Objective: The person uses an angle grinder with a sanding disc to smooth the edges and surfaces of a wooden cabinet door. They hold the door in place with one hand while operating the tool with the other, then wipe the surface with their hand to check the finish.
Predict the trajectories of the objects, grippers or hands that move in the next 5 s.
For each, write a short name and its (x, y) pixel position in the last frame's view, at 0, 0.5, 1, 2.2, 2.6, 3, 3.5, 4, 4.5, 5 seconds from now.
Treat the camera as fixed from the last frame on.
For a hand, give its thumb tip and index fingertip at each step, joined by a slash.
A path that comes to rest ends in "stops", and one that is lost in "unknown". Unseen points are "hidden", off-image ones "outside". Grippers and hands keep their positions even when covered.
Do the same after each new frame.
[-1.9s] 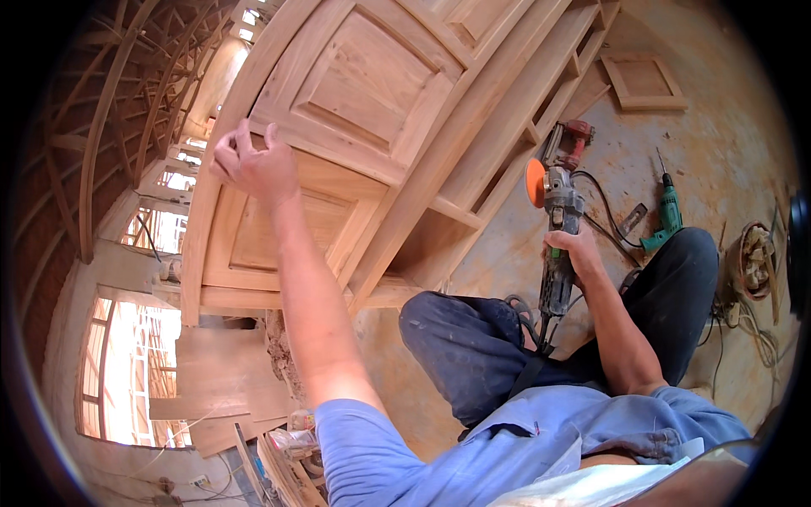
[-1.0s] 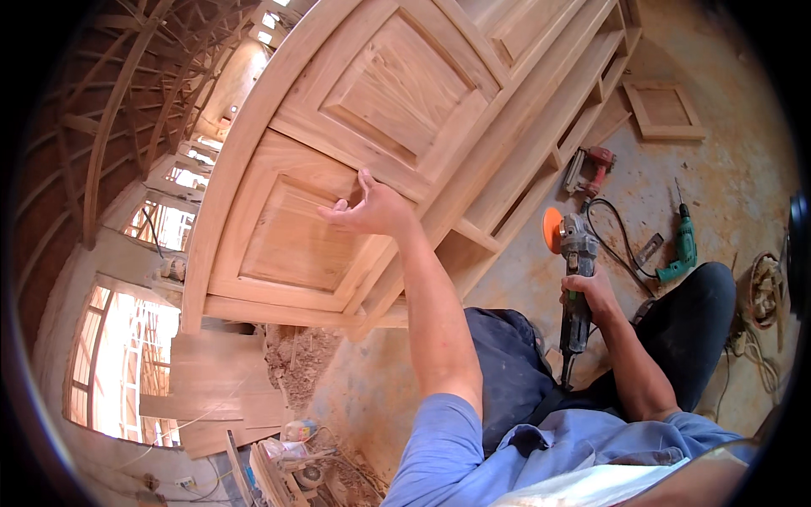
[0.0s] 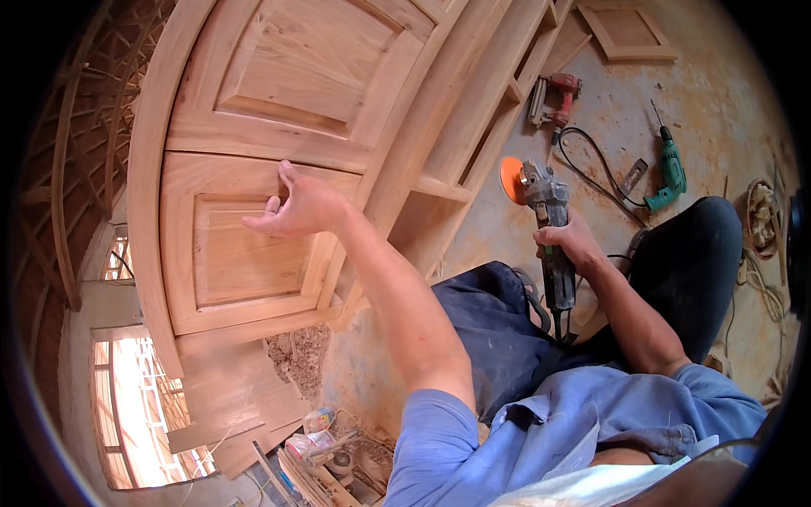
angle grinder with sanding disc: (553, 228) (554, 223) (549, 228) (542, 287) (541, 288) (553, 259) (551, 246) (558, 255) (569, 259) (585, 245)
left hand: (285, 170)/(247, 227) (291, 163)/(250, 215) (293, 164)/(254, 216) (537, 252)/(549, 253) (531, 266)/(548, 261) (570, 281)/(547, 271) (429, 254)/(405, 242) (333, 189)/(288, 210) (335, 202)/(296, 224) (331, 199)/(299, 213)
right hand: (538, 235)/(545, 217) (539, 235)/(545, 218) (539, 234)/(544, 218) (540, 278)/(536, 261) (540, 281)/(538, 272) (544, 260)/(549, 263) (543, 249)/(544, 255) (554, 277)/(562, 276) (569, 280)/(575, 274) (577, 285)/(581, 282)

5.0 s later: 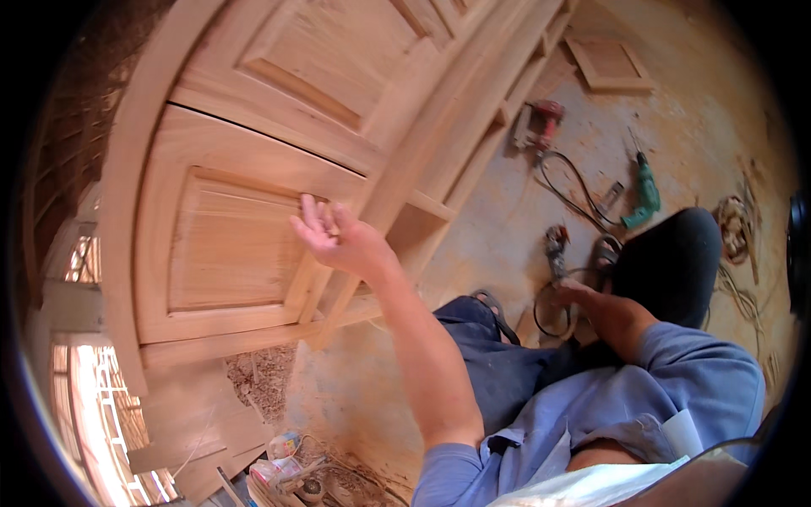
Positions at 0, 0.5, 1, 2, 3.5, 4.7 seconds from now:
left hand: (323, 212)/(284, 227) (320, 221)/(283, 228) (324, 223)/(287, 226) (321, 224)/(281, 228) (321, 224)/(284, 231) (324, 272)/(296, 269)
right hand: (551, 303)/(555, 299) (486, 226)/(482, 215) (345, 155)/(335, 136) (344, 149)/(329, 135) (362, 189)/(358, 187) (515, 172)/(510, 164)

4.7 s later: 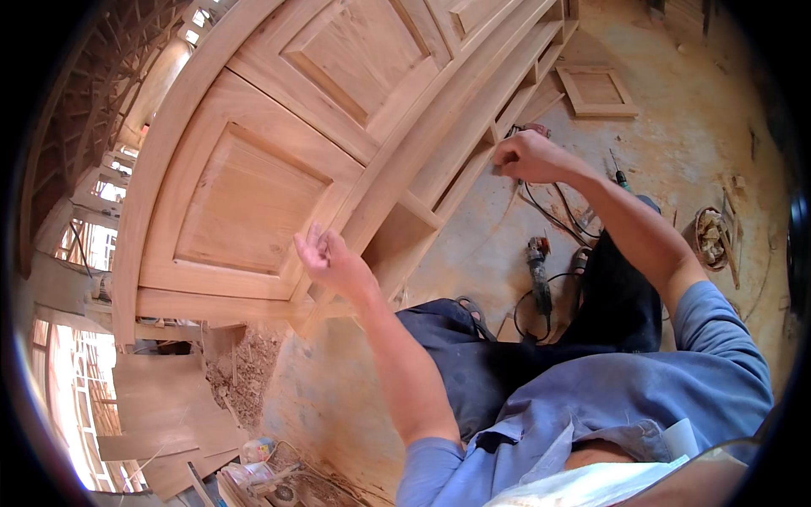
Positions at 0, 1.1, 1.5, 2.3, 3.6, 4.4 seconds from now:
left hand: (332, 237)/(304, 234) (455, 367)/(426, 359) (450, 374)/(420, 367) (442, 371)/(412, 368) (536, 304)/(511, 298) (541, 282)/(545, 288)
right hand: (509, 170)/(505, 164) (574, 205)/(565, 195) (590, 249)/(581, 238) (590, 276)/(584, 260) (630, 283)/(618, 279) (628, 262)/(615, 252)

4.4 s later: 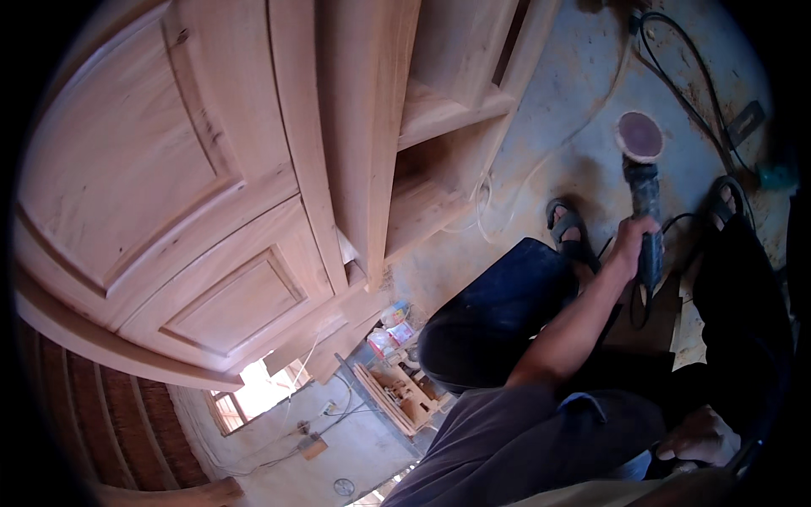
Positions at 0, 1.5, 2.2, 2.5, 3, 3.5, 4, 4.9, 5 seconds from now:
angle grinder with sanding disc: (646, 209) (557, 377) (566, 335) (582, 325) (638, 321) (644, 316) (511, 313) (453, 318) (463, 311)
wooden raised-panel cabinet door: (233, 302) (233, 302) (233, 302) (233, 302) (238, 291) (249, 324) (255, 310) (260, 295) (263, 295)
left hand: (659, 231)/(665, 236) (546, 384)/(590, 361) (552, 320)/(597, 305) (548, 306)/(578, 301) (257, 243)/(254, 239) (272, 310)/(255, 291) (140, 367)/(152, 326) (131, 364)/(146, 332) (132, 366)/(147, 334)
right hand: (680, 467)/(693, 432) (557, 415)/(556, 373) (557, 370)/(565, 344) (569, 364)/(576, 334) (614, 359)/(618, 317) (621, 343)/(619, 301) (504, 313)/(494, 305) (453, 321)/(440, 320) (458, 315)/(443, 312)

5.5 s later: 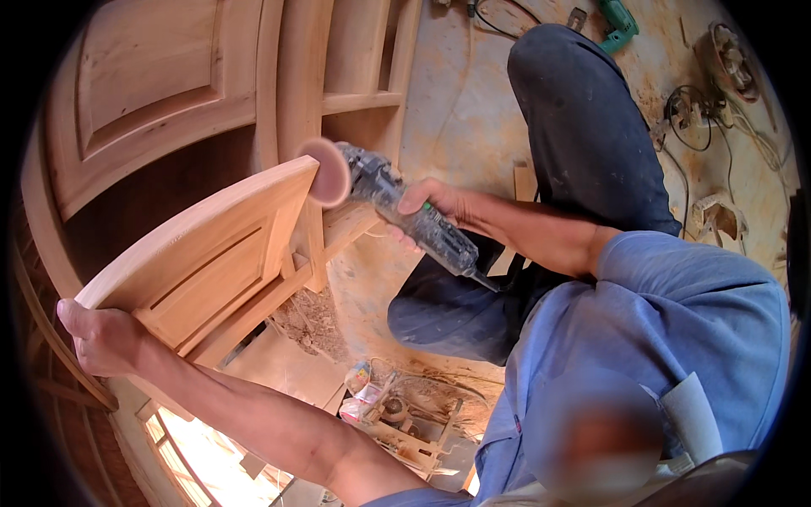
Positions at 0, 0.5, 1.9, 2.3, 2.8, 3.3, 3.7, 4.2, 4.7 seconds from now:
angle grinder with sanding disc: (405, 210) (403, 212) (394, 213) (398, 220) (398, 204) (380, 238) (386, 222) (470, 93) (472, 103)
wooden raised-panel cabinet door: (208, 274) (208, 271) (205, 293) (205, 288) (202, 297) (200, 298) (199, 301) (179, 278) (205, 207)
left hand: (60, 303)/(86, 304) (62, 305)/(86, 305) (64, 310)/(82, 302) (62, 308)/(84, 305) (64, 306)/(79, 301) (64, 300)/(76, 295) (62, 291)/(81, 288) (91, 203)/(58, 253) (125, 192)/(80, 239)
right hand: (402, 209)/(390, 227) (399, 214)/(384, 229) (389, 211)/(378, 227) (401, 223)/(389, 236) (401, 204)/(385, 217) (377, 237)/(370, 251) (385, 216)/(373, 231) (488, 87)/(442, 93) (478, 96)/(447, 107)

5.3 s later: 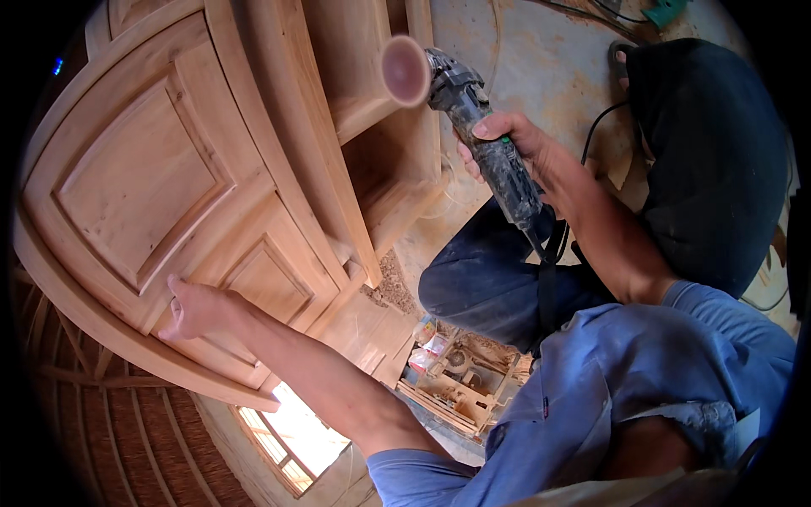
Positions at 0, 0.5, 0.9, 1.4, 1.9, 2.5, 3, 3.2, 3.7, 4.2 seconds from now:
angle grinder with sanding disc: (482, 134) (460, 155) (421, 193) (433, 202) (435, 203) (434, 200) (417, 182) (432, 198) (414, 179) (425, 191)
wooden raised-panel cabinet door: (139, 184) (139, 173) (136, 169) (131, 173) (131, 171) (130, 170) (127, 169) (129, 170) (127, 171) (121, 179)
left hand: (170, 273)/(165, 321) (131, 311)/(132, 290) (125, 297)/(134, 289) (121, 297)/(132, 286) stops
right hand: (480, 129)/(463, 138) (458, 154)/(442, 166) (422, 196)/(411, 204) (432, 211)/(419, 217) (433, 214)/(423, 223) (430, 212)/(423, 221) (412, 193)/(403, 198) (430, 211)/(423, 221) (409, 187)/(403, 195) (424, 202)/(412, 214)

